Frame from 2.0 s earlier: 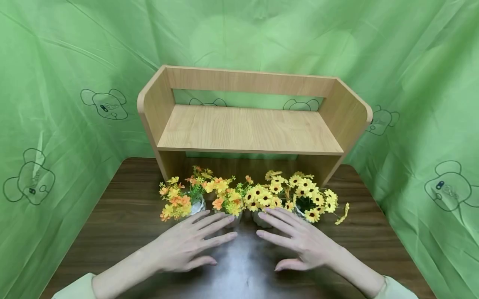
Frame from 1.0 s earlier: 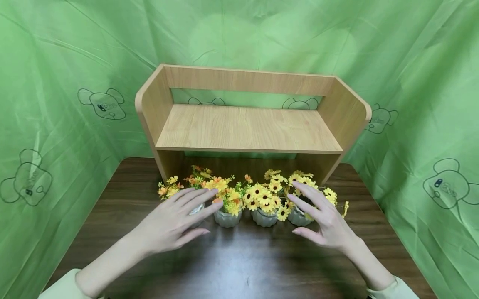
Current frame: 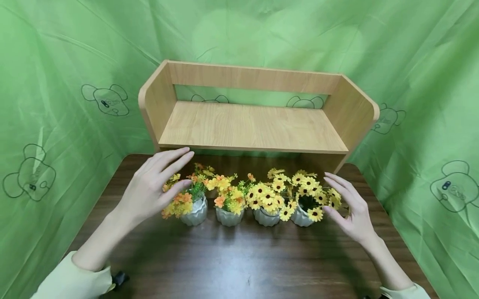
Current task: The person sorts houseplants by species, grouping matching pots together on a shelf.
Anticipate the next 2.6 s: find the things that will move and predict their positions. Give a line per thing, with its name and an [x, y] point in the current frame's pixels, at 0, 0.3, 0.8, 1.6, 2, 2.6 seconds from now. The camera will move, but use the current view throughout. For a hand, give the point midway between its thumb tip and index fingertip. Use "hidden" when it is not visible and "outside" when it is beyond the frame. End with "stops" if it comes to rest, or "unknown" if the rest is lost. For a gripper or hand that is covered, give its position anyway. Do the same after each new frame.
left hand: [189, 169] [179, 153] [159, 133] [140, 107] [131, 95] unknown
right hand: [326, 193] [335, 188] [343, 188] [345, 201] [336, 210] unknown

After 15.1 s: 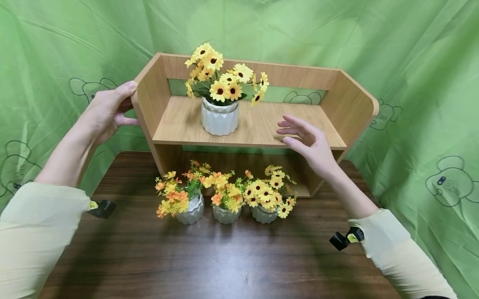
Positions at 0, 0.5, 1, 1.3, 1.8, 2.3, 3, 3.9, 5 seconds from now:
right hand: [284, 127] [293, 134] [296, 148] [298, 157] [299, 170] [301, 181] [292, 199] [277, 205] [270, 204]

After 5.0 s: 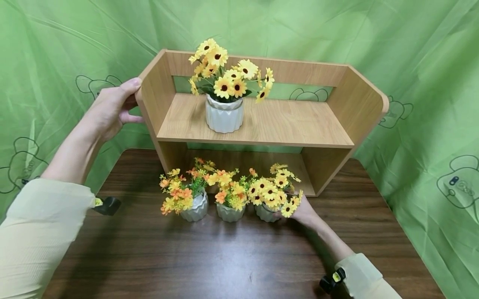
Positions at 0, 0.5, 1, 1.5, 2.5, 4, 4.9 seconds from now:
yellow daisies in white pot: [272, 194] [275, 195] [283, 193] [292, 188] [311, 163] [315, 101] [303, 97]
right hand: [275, 203] [280, 203] [288, 201] [295, 200] [317, 176] [317, 107] [305, 107]

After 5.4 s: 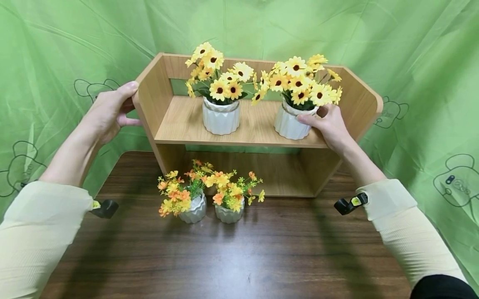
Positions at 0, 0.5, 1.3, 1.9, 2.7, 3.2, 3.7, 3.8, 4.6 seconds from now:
right hand: [299, 109] [300, 111] [299, 111] [308, 111] [329, 116] [332, 125] [321, 143] [318, 146] [283, 174]

